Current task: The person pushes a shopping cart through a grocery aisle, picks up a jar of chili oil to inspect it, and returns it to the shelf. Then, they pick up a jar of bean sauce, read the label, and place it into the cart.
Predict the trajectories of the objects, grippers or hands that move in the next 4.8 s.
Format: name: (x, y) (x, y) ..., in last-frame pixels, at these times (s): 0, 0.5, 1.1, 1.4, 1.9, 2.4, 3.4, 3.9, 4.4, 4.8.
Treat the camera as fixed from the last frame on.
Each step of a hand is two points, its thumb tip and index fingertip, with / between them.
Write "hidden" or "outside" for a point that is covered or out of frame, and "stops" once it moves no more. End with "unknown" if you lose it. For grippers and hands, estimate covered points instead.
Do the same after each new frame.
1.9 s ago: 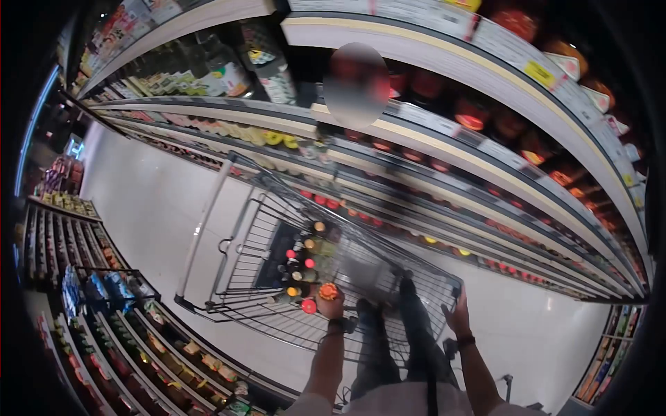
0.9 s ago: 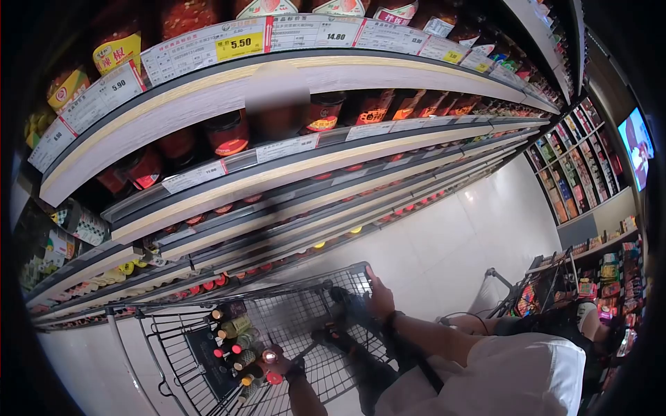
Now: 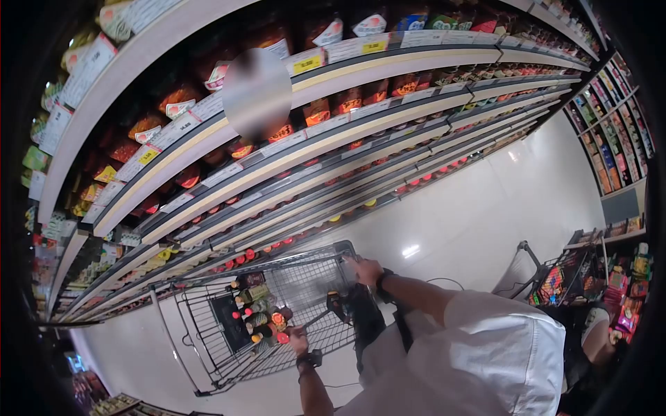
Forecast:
wire shopping cart: (268, 310) (291, 315) (307, 313) (309, 311) (318, 309) (320, 308) (315, 308) (305, 313) (325, 307) (339, 297)
left hand: (303, 331)/(301, 327) (366, 334)/(363, 334) (381, 331)/(375, 329) (383, 327)/(380, 325) (385, 329)/(390, 319) (389, 327)/(390, 321) (386, 332)/(386, 323) (391, 329)/(386, 324) (390, 325)/(388, 320) (349, 348)/(338, 342)
right hand: (358, 274)/(347, 256) (364, 282)/(362, 276) (379, 278)/(377, 274) (382, 273)/(380, 268) (389, 268)/(384, 261) (391, 267)/(388, 263) (396, 270)/(390, 264) (406, 295)/(400, 288) (408, 295)/(401, 290) (413, 288)/(407, 284)

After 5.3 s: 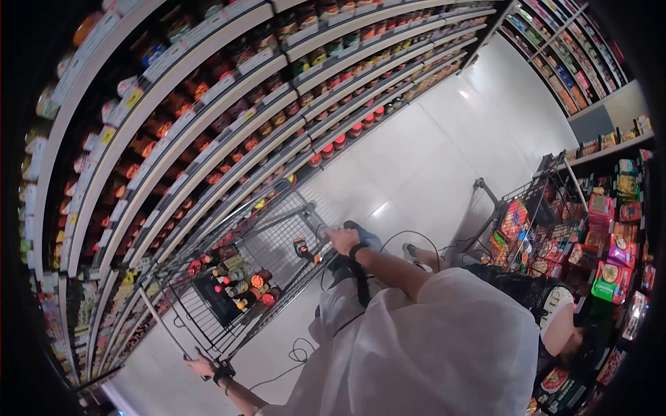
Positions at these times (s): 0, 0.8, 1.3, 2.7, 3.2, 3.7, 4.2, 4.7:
wire shopping cart: (241, 272) (257, 263) (271, 247) (320, 194) (326, 182) (318, 196) (315, 200) (321, 194)
left hand: (195, 347)/(184, 354) (223, 333)/(211, 328) (230, 319)/(220, 315) (266, 289)/(251, 286) (226, 288)/(206, 281) (232, 283)/(215, 275) (238, 280)/(219, 269) (249, 272)/(228, 260)
right hand: (333, 238)/(324, 230) (358, 223)/(354, 212) (362, 223)/(362, 201) (341, 247)/(341, 247) (353, 249)/(347, 239) (351, 253)/(350, 243) (339, 258)/(347, 240) (344, 259)/(351, 241)

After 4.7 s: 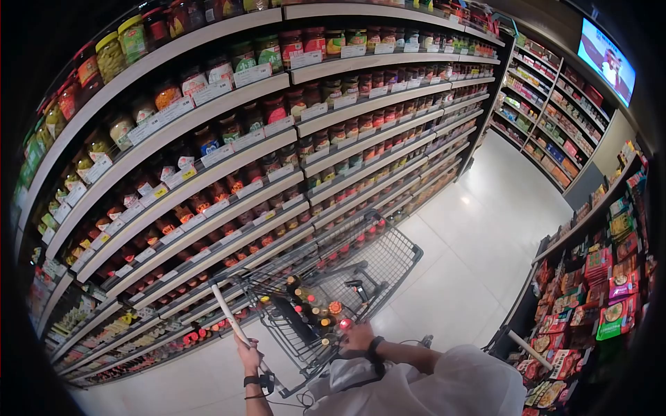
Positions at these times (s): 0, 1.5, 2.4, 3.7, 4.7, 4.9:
wire shopping cart: (328, 293) (347, 283) (346, 270) (343, 286) stops
black and orange barcode scanner: (357, 289) (357, 289) (377, 273) (345, 326) (394, 332) (394, 326)
left hand: (253, 344)/(235, 330) (351, 328)/(350, 324) (316, 357)/(315, 361) (327, 380)/(327, 376) (295, 368)/(282, 355) (290, 353)/(265, 338)
right hand: (339, 346)/(347, 332) (350, 329)/(347, 325) (377, 270)/(377, 272) (364, 315)/(357, 311) (424, 304)/(417, 300) (428, 310)/(422, 307)

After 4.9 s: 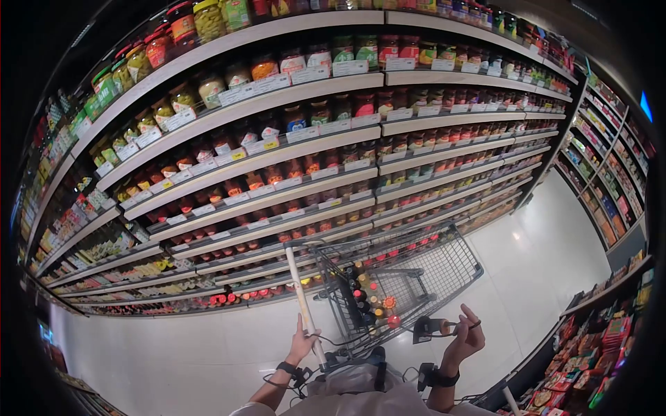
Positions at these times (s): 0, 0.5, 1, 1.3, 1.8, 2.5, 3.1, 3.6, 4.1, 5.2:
wire shopping cart: (390, 286) (394, 286) (403, 283) (412, 282) (437, 277) (441, 272) (452, 261) (469, 252) (480, 250) (479, 230)
black and orange barcode scanner: (432, 329) (452, 346) (441, 321) (456, 332) (454, 313) (408, 270) (423, 246) (426, 237) (451, 234) (437, 236)
left hand: (318, 335)/(299, 315) (320, 334)/(306, 311) (332, 330)/(319, 312) (346, 330)/(334, 312) (352, 325)/(357, 324) (358, 255)/(348, 240) (377, 254)/(361, 233) (413, 252)/(408, 253) (429, 253)/(421, 254) (424, 236)/(429, 233)
right hand: (465, 321)/(460, 318) (468, 326)/(463, 321) (459, 324)/(455, 320) (455, 325)/(450, 323) (456, 303)/(451, 302) (407, 271)/(405, 273) (424, 241)/(421, 246) (435, 232)/(429, 237) (452, 224)/(447, 226) (443, 233)/(443, 232)

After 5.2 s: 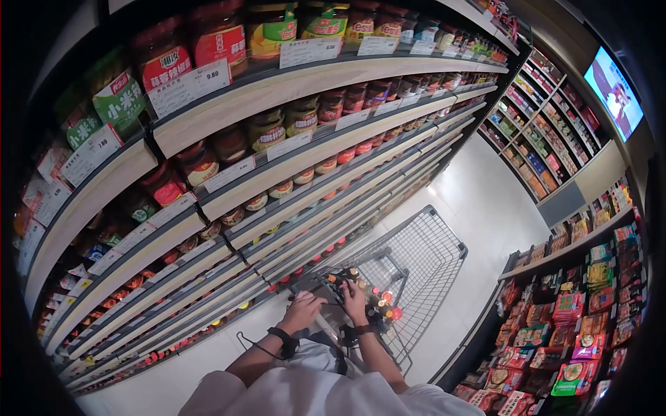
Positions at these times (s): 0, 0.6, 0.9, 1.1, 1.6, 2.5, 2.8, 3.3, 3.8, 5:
left hand: (318, 307)/(324, 303) (323, 307)/(328, 307) (311, 289)/(317, 283) (257, 247)/(260, 240) (228, 243)/(231, 225) (223, 236)/(217, 212) (229, 238)/(219, 212) (254, 273)/(263, 250) (263, 267)/(263, 237) (271, 268)/(262, 245)
right hand: (344, 285)/(346, 280) (373, 321)/(373, 317) (386, 344)/(387, 340) (383, 346)/(385, 339) (410, 347)/(409, 338) (400, 350)/(410, 336) (402, 358)/(404, 343) stops

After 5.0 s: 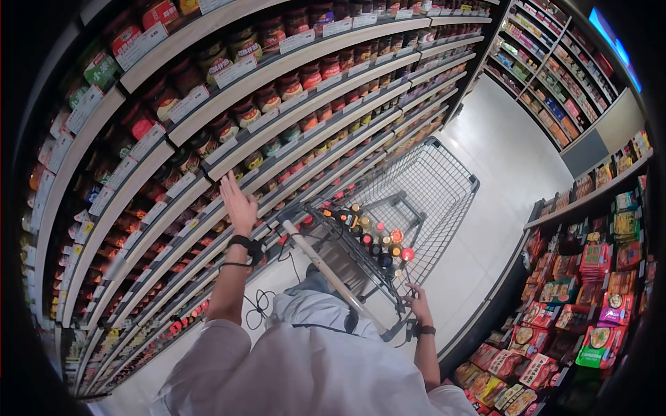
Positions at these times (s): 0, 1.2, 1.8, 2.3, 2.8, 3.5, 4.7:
wire shopping cart: (389, 224) (398, 218) (395, 216) (396, 219) (416, 225) stops
green-label bean sauce jar with red lid: hidden hidden (272, 152) (280, 160) (372, 224) (419, 292) (420, 305)
left hand: (248, 195)/(235, 172) (280, 147)/(277, 134) (270, 164)/(278, 154) (280, 176)/(286, 171) (367, 235)/(373, 202) (392, 308)/(423, 256) (406, 322)/(451, 277)
right hand: (404, 299)/(407, 285) (403, 298)/(406, 285) (402, 297)/(405, 287) (401, 298)/(405, 287) (434, 284)/(448, 255) (409, 317)/(439, 273) (441, 297)/(430, 275)

